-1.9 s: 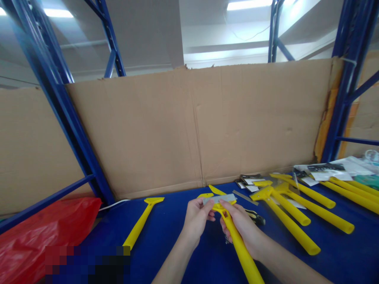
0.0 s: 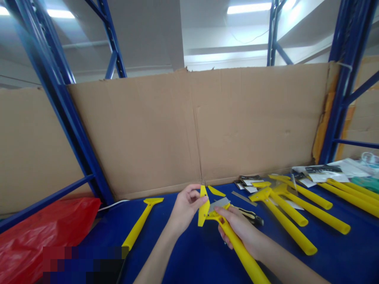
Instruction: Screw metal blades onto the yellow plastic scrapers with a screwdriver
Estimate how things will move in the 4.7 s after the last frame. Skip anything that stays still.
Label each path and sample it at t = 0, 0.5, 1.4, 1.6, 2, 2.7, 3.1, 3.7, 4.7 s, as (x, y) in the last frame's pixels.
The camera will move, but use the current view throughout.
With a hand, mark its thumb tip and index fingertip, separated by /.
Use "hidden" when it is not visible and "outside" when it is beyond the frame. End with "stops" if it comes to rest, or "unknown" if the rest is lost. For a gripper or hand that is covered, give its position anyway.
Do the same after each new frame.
yellow plastic scraper: (236, 243) (235, 249) (234, 246) (235, 240) (236, 239) (240, 238) (241, 239) (242, 239) (246, 236)
metal scraper blade: (219, 204) (222, 205) (212, 205) (212, 203) (213, 202) (216, 199) (216, 199) (215, 200) (222, 193)
yellow plastic clamp plate: (203, 206) (216, 206) (213, 210) (213, 207) (214, 206) (217, 206) (217, 206) (217, 205) (222, 199)
left hand: (209, 197)/(206, 190) (215, 202)/(218, 201) (215, 210)/(218, 199) (216, 207)/(216, 200) (220, 215)/(218, 199) (210, 208)/(211, 200) (209, 205)/(210, 201) (217, 217)/(214, 200) (224, 239)/(226, 238)
right hand: (215, 207)/(218, 214) (214, 211)/(213, 216) (213, 210)/(215, 217) (215, 206)/(215, 214) (215, 210)/(215, 211) (217, 205)/(220, 208) (216, 206)/(220, 209) (216, 206)/(218, 208) (222, 199)/(229, 204)

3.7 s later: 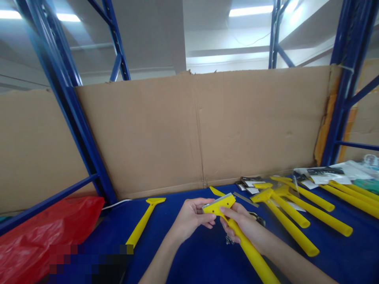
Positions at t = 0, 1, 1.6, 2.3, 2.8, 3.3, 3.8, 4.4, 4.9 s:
yellow plastic scraper: (244, 239) (248, 237) (246, 236) (245, 237) (244, 238) (246, 237) (251, 235) (199, 176) (198, 186)
metal scraper blade: (217, 200) (224, 194) (222, 196) (222, 197) (220, 199) (223, 196) (224, 198) (210, 200) (211, 206)
yellow plastic clamp plate: (220, 205) (225, 199) (223, 201) (224, 202) (222, 204) (225, 201) (225, 202) hidden hidden
small metal nut: hidden hidden (230, 251) (213, 205) hidden hidden hidden hidden hidden
left hand: (219, 217)/(216, 201) (226, 239)/(228, 238) (230, 252)/(233, 250) (216, 206)/(214, 206) (217, 208)/(214, 198) (217, 204)/(219, 205) (211, 213)/(222, 208) (206, 202)/(204, 201) (207, 207)/(207, 206)
right hand: (218, 206)/(220, 208) (224, 200)/(231, 204) (223, 201)/(230, 206) (222, 203)/(227, 208) (220, 204)/(224, 208) (222, 202)/(226, 206) (222, 202)/(228, 216) (231, 217)/(233, 221) (245, 241)/(242, 242)

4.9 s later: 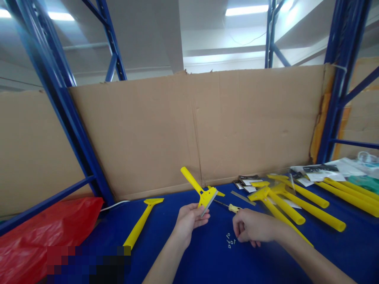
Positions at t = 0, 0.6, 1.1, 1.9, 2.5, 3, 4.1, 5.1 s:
yellow plastic scraper: (196, 185) (199, 184) (207, 183) (214, 184) (197, 184) (193, 184) (196, 183) (203, 182)
yellow and black screwdriver: (235, 209) (235, 209) (235, 209) (235, 209) (236, 211) (233, 206) (227, 212) (228, 213)
small metal screw: (237, 239) (227, 217) (212, 211) hidden hidden hidden hidden hidden
left hand: (204, 206)/(205, 205) (207, 208)/(207, 207) (221, 208)/(215, 211) (221, 213)/(215, 213) (207, 207)/(206, 207) (207, 205)/(204, 206) (205, 208)/(204, 207) (202, 209)/(205, 209)
right hand: (242, 239)/(239, 240) (230, 221)/(228, 223) (212, 211)/(210, 213) (217, 212)/(224, 209) (242, 214)/(240, 207) (244, 207)/(238, 202) (240, 214)/(232, 209) (242, 206)/(240, 195)

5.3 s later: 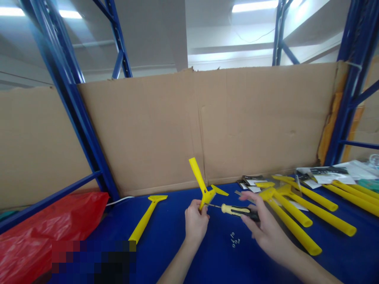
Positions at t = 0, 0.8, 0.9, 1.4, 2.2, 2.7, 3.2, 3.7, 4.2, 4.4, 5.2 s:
yellow plastic scraper: (200, 180) (201, 179) (205, 179) (201, 180) (202, 180) (205, 179) (211, 180) (205, 179) (206, 180) (205, 179) (202, 179)
yellow and black screwdriver: (233, 210) (234, 209) (236, 210) (234, 208) (234, 208) (236, 209) (241, 211) (234, 208) (237, 208) (235, 208) (232, 207)
right hand: (245, 207)/(243, 195) (246, 205)/(245, 189) (248, 202)/(245, 194) (244, 206)/(242, 194) (246, 205)/(246, 188) (246, 202)/(243, 196) (246, 204)/(244, 198) (246, 206)/(247, 193) (248, 201)/(245, 193) (246, 207)/(242, 195) (243, 208)/(241, 191)

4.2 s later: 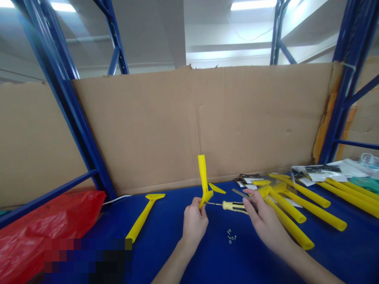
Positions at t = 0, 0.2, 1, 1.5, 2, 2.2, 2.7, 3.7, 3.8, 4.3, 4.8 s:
yellow plastic scraper: (204, 178) (202, 178) (199, 178) (202, 177) (208, 175) (193, 172) (196, 174) (220, 221) (222, 227) (229, 235) (229, 239)
metal scraper blade: hidden hidden hidden hidden hidden hidden (210, 195) (206, 191) (206, 191) (216, 198) (218, 202)
yellow plastic clamp plate: hidden hidden hidden hidden hidden hidden hidden (203, 192) (206, 196) (215, 202) (217, 208)
yellow and black screwdriver: (233, 206) (232, 205) (230, 204) (231, 206) (234, 210) (234, 205) (243, 202) (250, 204) stops
left hand: (201, 205)/(204, 204) (200, 205)/(203, 204) (198, 204)/(201, 202) (199, 204)/(202, 202) (198, 203)/(201, 200) (192, 196)/(194, 194) (206, 198)/(201, 196) (196, 195)/(198, 193) (198, 197)/(205, 197) (205, 203)/(213, 203) (205, 204)/(212, 206)
right hand: (244, 199)/(241, 191) (242, 204)/(238, 192) (239, 205)/(238, 189) (239, 203)/(236, 191) (243, 202)/(240, 216) (241, 197)/(245, 213) (246, 205)/(241, 202) (229, 205)/(229, 208) (226, 195)/(227, 197) (221, 203)/(224, 193) (225, 208)/(222, 198)

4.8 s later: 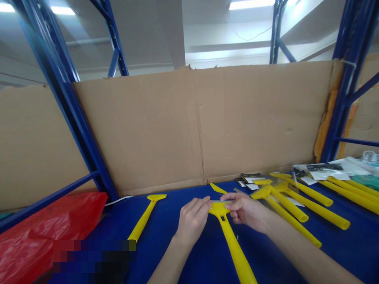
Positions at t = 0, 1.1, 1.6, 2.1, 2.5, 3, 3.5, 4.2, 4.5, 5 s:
yellow plastic scraper: (232, 239) (229, 242) (229, 243) (226, 244) (235, 245) (193, 190) (199, 193) (202, 189) (203, 191) (191, 192)
metal scraper blade: (219, 202) (215, 199) (216, 201) (216, 203) (214, 209) (211, 217) (215, 224) (217, 226) (218, 227) (210, 217)
small metal screw: hidden hidden hidden hidden hidden (238, 237) (226, 214) (218, 207) hidden hidden
left hand: (206, 204)/(214, 206) (205, 201)/(211, 202) (205, 203)/(211, 204) (203, 203)/(211, 205) (221, 214)/(230, 208) (211, 206)/(209, 205) (218, 217)/(218, 210) (226, 217)/(224, 213) (226, 217)/(225, 214) (211, 209)/(207, 205)
right hand: (227, 208)/(224, 198) (221, 208)/(222, 205) (221, 206)/(221, 208) (221, 208)/(221, 203) (225, 206)/(222, 202) (241, 236)/(235, 231) (226, 213)/(228, 218) (218, 207)/(220, 206) (219, 209)/(219, 209) (245, 191)/(245, 186)

